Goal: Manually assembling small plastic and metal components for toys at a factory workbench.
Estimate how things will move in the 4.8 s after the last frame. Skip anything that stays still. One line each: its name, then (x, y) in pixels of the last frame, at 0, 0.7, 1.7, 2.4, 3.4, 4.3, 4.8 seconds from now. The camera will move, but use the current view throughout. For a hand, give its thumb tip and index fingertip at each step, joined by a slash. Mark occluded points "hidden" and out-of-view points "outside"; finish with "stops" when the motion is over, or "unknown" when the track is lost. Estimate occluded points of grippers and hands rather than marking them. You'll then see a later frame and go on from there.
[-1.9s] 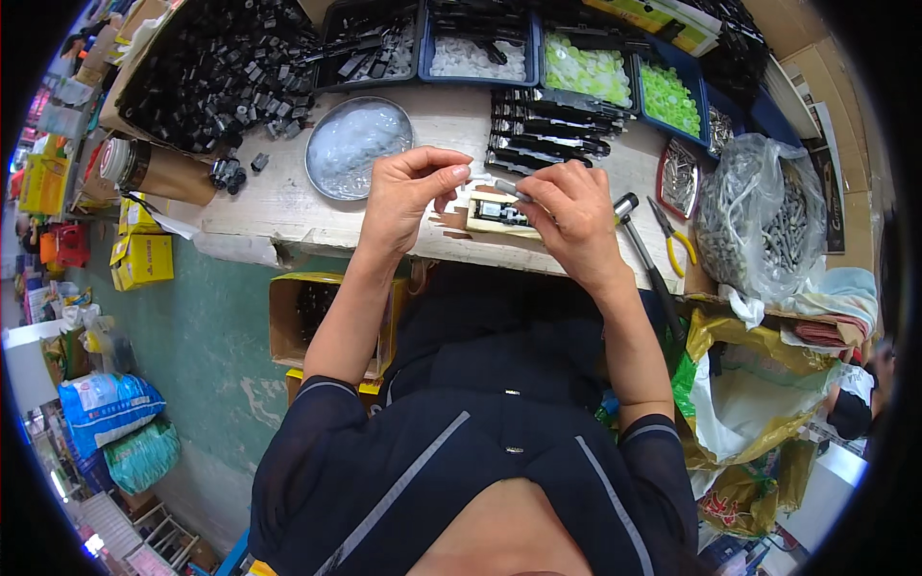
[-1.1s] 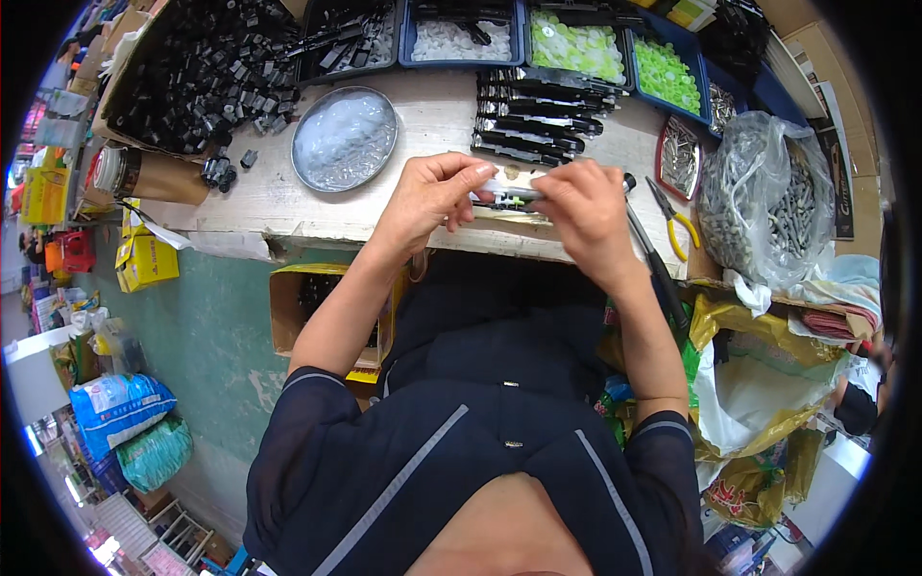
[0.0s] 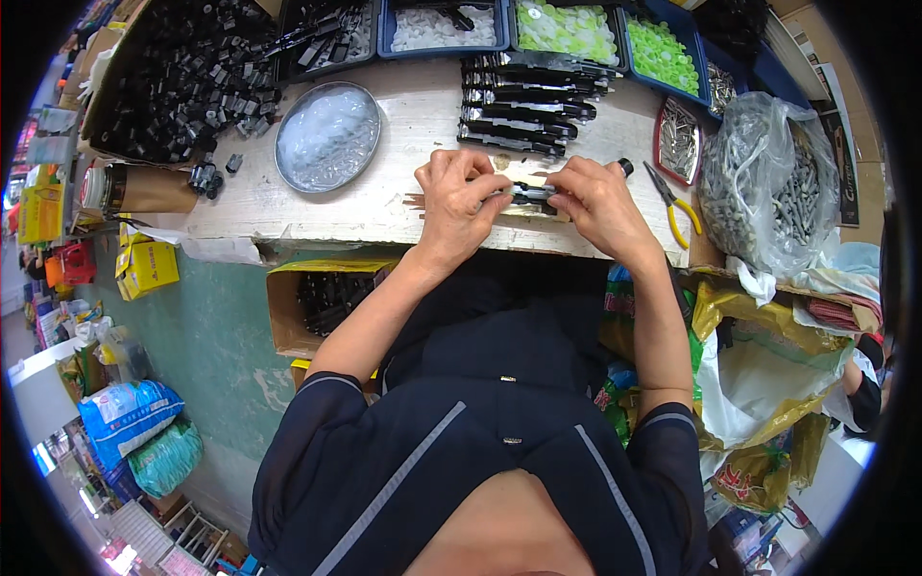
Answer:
black toy gun cover shell: hidden hidden hidden hidden outside (756, 93) (594, 203)
black toy gun half shell: hidden hidden outside (587, 26) stops
left hand: (506, 201)/(506, 187) (505, 198)/(504, 198) (500, 207)/(503, 201) (498, 208)/(502, 201) (498, 211)/(504, 201) (500, 197)/(503, 191) (557, 237)/(568, 245)
right hand: (557, 200)/(554, 189) (572, 207)/(554, 196) (609, 12)/outside (674, 25)/(672, 21) outside (773, 124)/(768, 113) (596, 203)/(584, 175)

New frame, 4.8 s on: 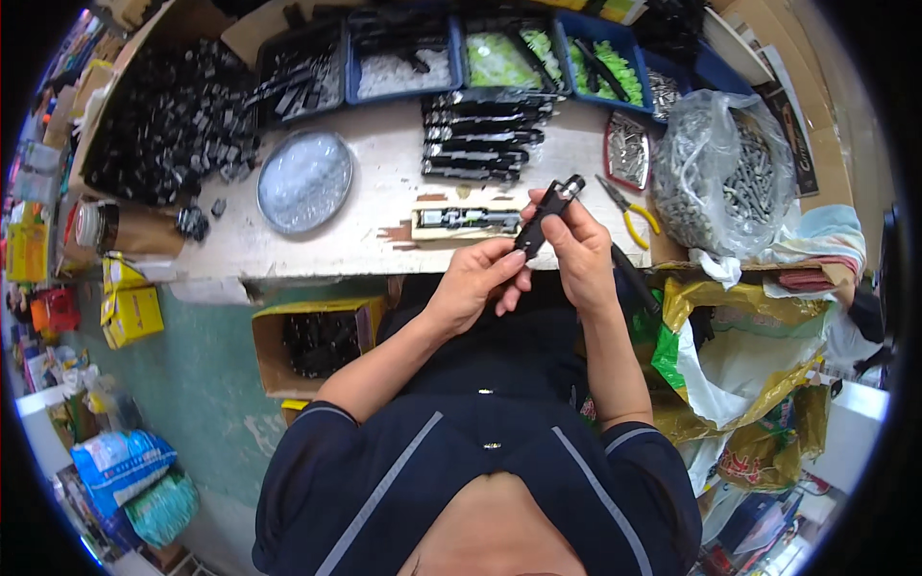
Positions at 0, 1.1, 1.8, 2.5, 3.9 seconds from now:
yellow-faced mallet with black handle: (622, 264) (622, 264) (592, 240) (577, 259) (512, 225)
black toy gun cover shell: (545, 217) (438, 218) (477, 219) (483, 218) (450, 218)
left hand: (518, 254)/(530, 261) (425, 233)/(429, 187) (424, 230)/(473, 221) (425, 231)/(475, 220) (434, 241)/(397, 195)
right hand: (548, 217)/(536, 195) (454, 231)/(444, 203) (587, 234)/(588, 216) (534, 233)/(543, 226) (456, 205)/(458, 196)

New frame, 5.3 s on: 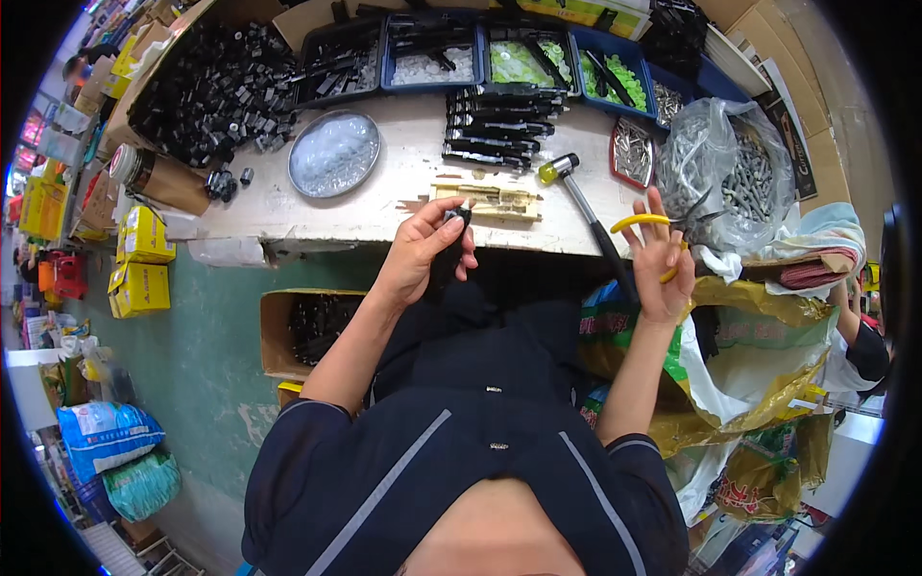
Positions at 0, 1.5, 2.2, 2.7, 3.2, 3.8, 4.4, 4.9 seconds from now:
yellow-handled pliers: (668, 228) (517, 325) (459, 289) (506, 277) (543, 247) (510, 228) (465, 265) (506, 258)
black toy gun body with exposed mechanism: (448, 251) (458, 305) (341, 327) hidden hidden hidden hidden hidden
black toy gun cover shell: (451, 248) (461, 288) (348, 323) hidden hidden hidden hidden hidden
assembled black toy gun: (511, 95) (511, 95) (515, 97) (518, 98) (466, 91) (452, 212) (382, 311) hidden
assembled black toy gun: hidden hidden hidden hidden hidden (502, 94) (502, 94) (522, 90)
left hand: (457, 221)/(470, 203) (476, 290)/(476, 269) (372, 324)/(366, 306) (525, 126)/(519, 99) (483, 80)/(486, 57) (470, 211)/(467, 199) (397, 287)/(405, 284) (528, 128)/(522, 107)
right hand: (683, 247)/(671, 262) (510, 327)/(519, 317) (469, 307)/(475, 294) (500, 299)/(512, 291) (525, 266)/(534, 259) (503, 251)/(513, 242) (469, 292)/(480, 279) (498, 283)/(506, 273)

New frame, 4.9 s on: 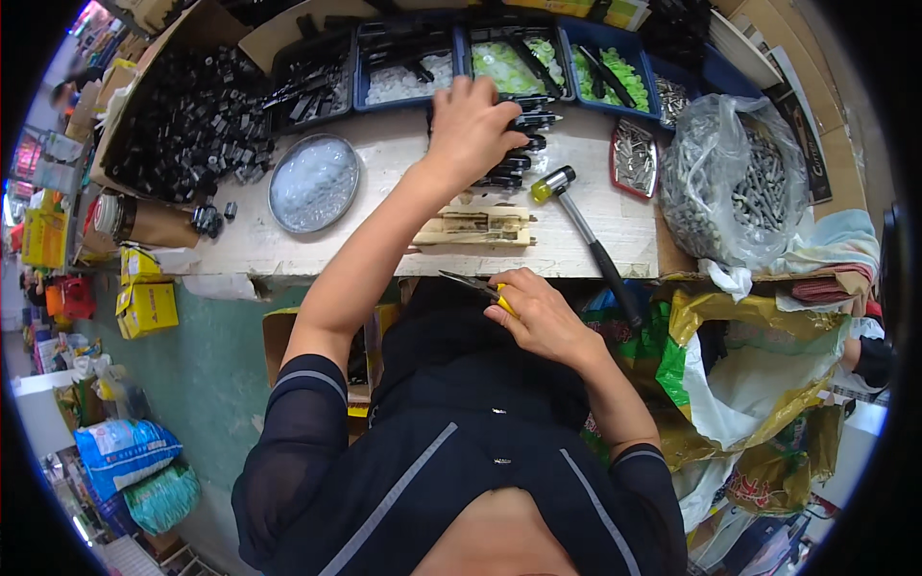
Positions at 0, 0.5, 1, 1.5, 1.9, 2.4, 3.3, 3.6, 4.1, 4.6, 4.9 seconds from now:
yellow-handled pliers: (496, 294) (520, 253) (489, 258) (466, 304) (477, 290) (506, 288) (491, 260) (465, 295) (500, 272) (536, 256) (495, 238)
assembled black toy gun: (504, 104) (407, 189) (404, 252) (371, 334) hidden hidden hidden hidden hidden hidden hidden
assembled black toy gun: hidden hidden (486, 109) (486, 109) (486, 109) (485, 86) (422, 242) (384, 323) hidden hidden hidden
assembled black toy gun: hidden hidden hidden hidden hidden hidden (483, 108) (483, 108) (483, 108) (429, 139) (416, 232)
left hand: (516, 142)/(508, 118) (411, 167)/(418, 133) (434, 247)/(432, 227) (393, 293)/(415, 301) (368, 301)/(364, 281) (499, 96)/(505, 72) (437, 243)/(437, 228) (392, 291)/(413, 296) (446, 214)/(440, 192) (435, 124)/(441, 110) (419, 220)/(426, 203)
right hand: (491, 314)/(500, 301) (508, 273)/(517, 263) (478, 280)/(492, 265) (463, 324)/(479, 313) (471, 316)/(480, 301) (500, 309)/(510, 295) (480, 279)/(495, 271) (464, 315)/(477, 301) (495, 293)/(506, 281) (525, 275)/(534, 265) (486, 256)/(492, 240)

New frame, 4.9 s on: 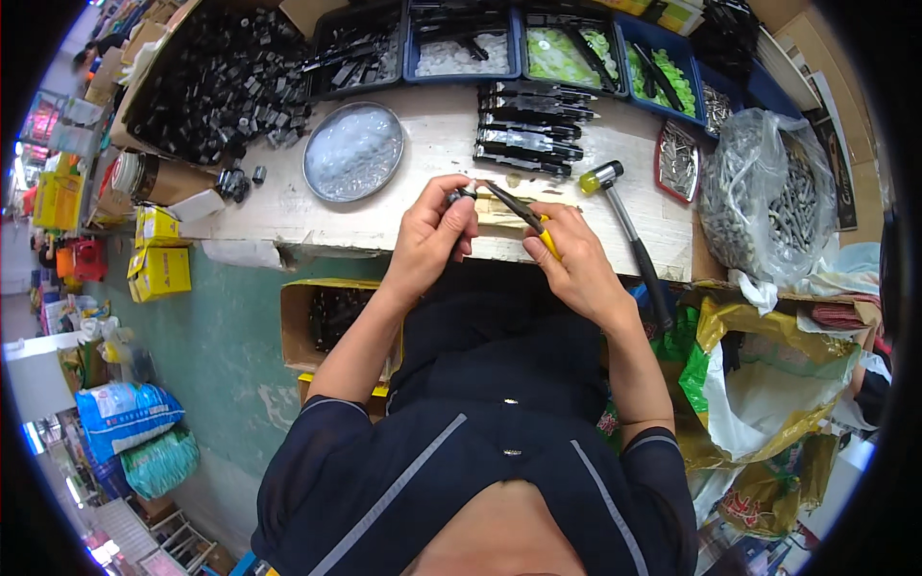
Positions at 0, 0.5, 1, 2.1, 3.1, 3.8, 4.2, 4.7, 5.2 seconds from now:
yellow-handled pliers: (539, 226) (531, 258) (526, 272) (531, 230) (489, 276) (553, 264) (553, 227) (544, 228) (537, 245)
assembled black toy gun: (460, 213) (461, 240) (364, 314) hidden hidden hidden hidden hidden hidden
assembled black toy gun: (537, 94) (537, 94) (537, 94) (454, 208) (373, 312) hidden hidden hidden hidden
assembled black toy gun: (537, 109) (537, 109) (537, 109) (537, 109) (537, 109) (538, 96) (458, 168) (463, 209) (465, 219)
left hand: (466, 201)/(472, 184) (474, 237)/(479, 232) (385, 314)/(376, 291) (469, 209)/(472, 188) (393, 313)/(395, 301) (553, 101)/(555, 86) (466, 128)/(472, 109) (486, 206)/(488, 192) (486, 220)/(487, 206)
right hand: (529, 244)/(536, 228) (522, 277)/(539, 272) (515, 293)/(528, 283) (523, 246)/(530, 235) (491, 300)/(503, 287) (544, 279)/(558, 276) (543, 243)/(552, 234) (533, 244)/(541, 232) (526, 263)/(541, 258)

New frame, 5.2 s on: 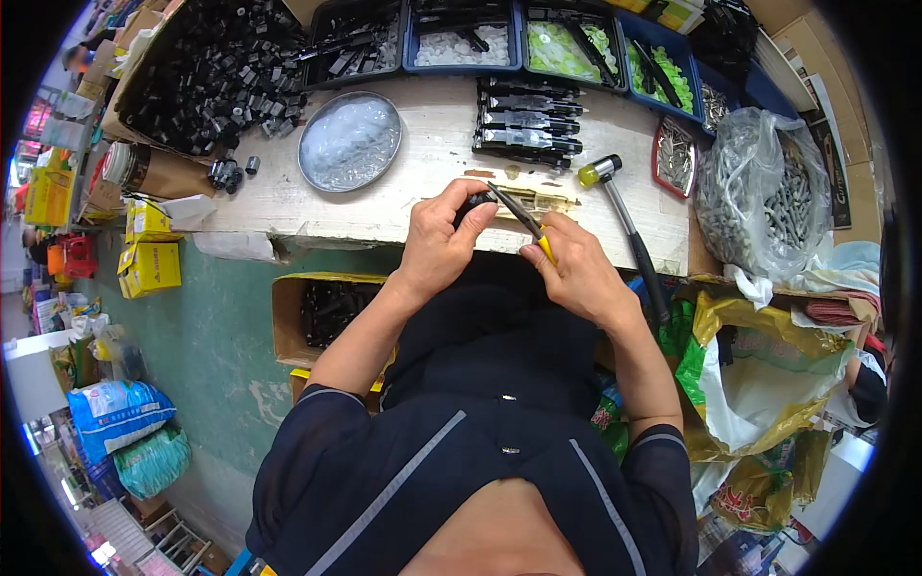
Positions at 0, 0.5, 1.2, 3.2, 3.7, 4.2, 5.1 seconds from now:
yellow-handled pliers: (539, 235) (493, 270) (565, 251) (552, 256) (562, 222) (542, 234) (547, 245)
assembled black toy gun: (470, 206) (386, 313) hidden hidden hidden hidden hidden
assembled black toy gun: (529, 122) (529, 122) hidden (530, 122) (456, 195) (473, 209) hidden
left hand: (490, 208)/(490, 194) (403, 290)/(410, 284) (538, 147)/(542, 136) (537, 167)/(538, 151) (462, 160)/(470, 139) (493, 209)/(495, 191) (530, 151)/(525, 133)
right hand: (528, 253)/(543, 248) (496, 295)/(509, 281) (554, 269)/(567, 264) (546, 274)/(562, 267) (550, 238)/(556, 229) (529, 249)/(542, 243) (536, 265)/(551, 258)

